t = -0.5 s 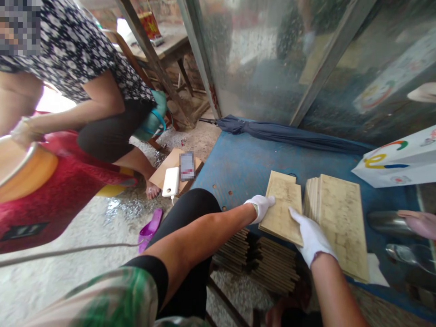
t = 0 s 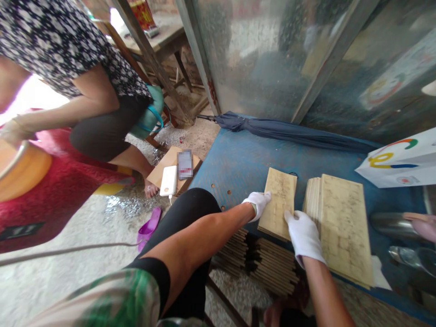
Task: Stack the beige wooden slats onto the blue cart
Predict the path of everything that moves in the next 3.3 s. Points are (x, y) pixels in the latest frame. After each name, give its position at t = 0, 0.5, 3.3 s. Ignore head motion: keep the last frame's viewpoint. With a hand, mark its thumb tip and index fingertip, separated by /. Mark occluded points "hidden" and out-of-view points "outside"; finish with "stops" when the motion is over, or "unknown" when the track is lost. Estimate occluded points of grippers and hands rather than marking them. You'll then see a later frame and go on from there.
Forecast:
beige wooden slat: (278, 204) (279, 204) (294, 218)
left hand: (271, 193)/(273, 200) (271, 204)/(267, 207) (254, 280)/(265, 273)
right hand: (288, 212)/(287, 219) (286, 218)/(286, 221) (325, 227)/(324, 236)

